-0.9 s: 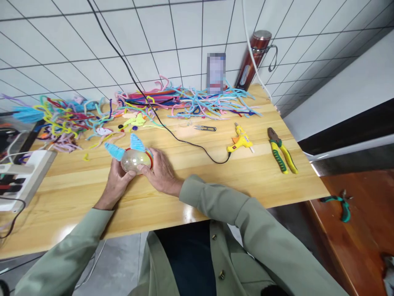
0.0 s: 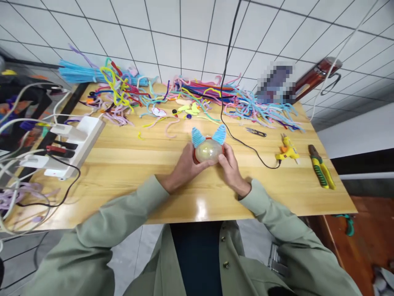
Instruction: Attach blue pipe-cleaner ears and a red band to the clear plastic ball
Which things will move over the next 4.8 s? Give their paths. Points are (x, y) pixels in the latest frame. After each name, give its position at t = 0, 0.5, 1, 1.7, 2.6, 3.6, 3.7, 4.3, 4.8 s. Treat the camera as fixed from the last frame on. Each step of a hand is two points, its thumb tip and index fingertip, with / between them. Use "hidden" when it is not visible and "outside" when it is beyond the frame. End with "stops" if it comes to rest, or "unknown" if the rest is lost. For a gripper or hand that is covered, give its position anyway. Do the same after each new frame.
left hand: (213, 161)/(201, 148) (214, 157)/(203, 145) (173, 124)/(169, 121) (158, 120)/(158, 119) (216, 162)/(206, 146) (209, 160)/(198, 147) (207, 158)/(198, 143) (209, 155)/(200, 141) (211, 161)/(198, 148)

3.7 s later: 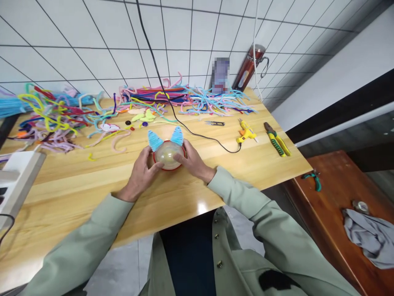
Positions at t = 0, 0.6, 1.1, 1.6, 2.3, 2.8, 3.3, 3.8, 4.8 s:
left hand: (163, 161)/(158, 148) (166, 157)/(160, 145) (172, 163)/(160, 153) (171, 163)/(161, 143) (172, 165)/(160, 145) (172, 166)/(161, 145) (172, 167)/(164, 144) (172, 165)/(165, 145) (167, 161)/(159, 152)

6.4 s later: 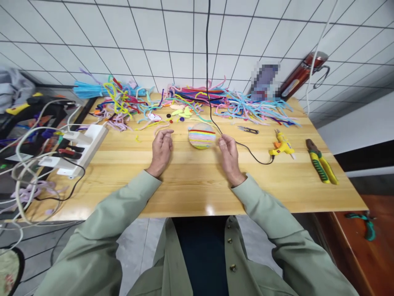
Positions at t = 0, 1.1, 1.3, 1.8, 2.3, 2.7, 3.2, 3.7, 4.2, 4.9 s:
left hand: (169, 131)/(172, 132) (172, 137)/(175, 143) (173, 136)/(177, 143) (182, 141)/(186, 143) (177, 128)/(181, 128) (175, 131)/(183, 133) (173, 131)/(182, 133) (179, 114)/(184, 119) (199, 96)/(201, 97) (198, 103)/(200, 95)
right hand: (221, 140)/(221, 136) (218, 144)/(219, 148) (219, 144)/(219, 151) (225, 142)/(222, 150) (229, 138)/(228, 147) (238, 97)/(230, 98) (230, 93)/(226, 92) (228, 93)/(225, 93) (229, 93)/(225, 93) (224, 93)/(221, 94)

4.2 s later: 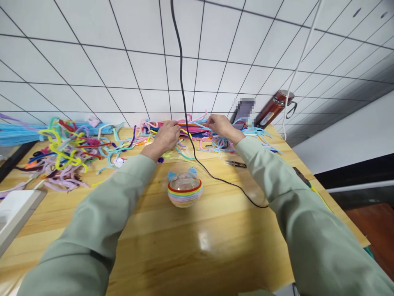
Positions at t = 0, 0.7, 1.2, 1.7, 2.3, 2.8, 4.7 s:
clear plastic ball with blue ears and rainbow stripes: (185, 190) (185, 190) (185, 190) (185, 190) (185, 190) (185, 190) (177, 198)
red pipe cleaner: hidden (190, 125) (207, 122) (287, 149) outside (232, 204) (218, 210)
left hand: (179, 130)/(181, 130) (179, 137)/(181, 127) (178, 137)/(180, 128) (164, 125)/(168, 139) outside (159, 191)/(158, 195) (185, 213)/(168, 181)
right hand: (211, 125)/(207, 124) (206, 125)/(203, 125) (226, 120)/(226, 122) (327, 177)/(310, 176) outside (216, 192)/(218, 192) (202, 208)/(199, 208)

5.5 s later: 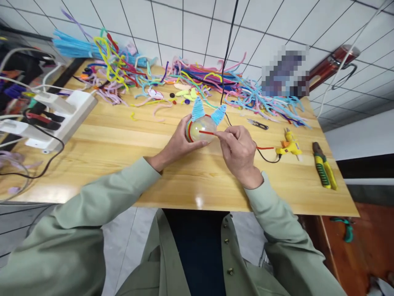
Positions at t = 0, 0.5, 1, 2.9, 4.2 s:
red pipe cleaner: (237, 141) (229, 141) (232, 141) (226, 133) (219, 131)
left hand: (207, 143)/(195, 115) (208, 147)/(196, 113) (200, 132)/(198, 113) (192, 126)/(196, 114) (187, 121)/(187, 115)

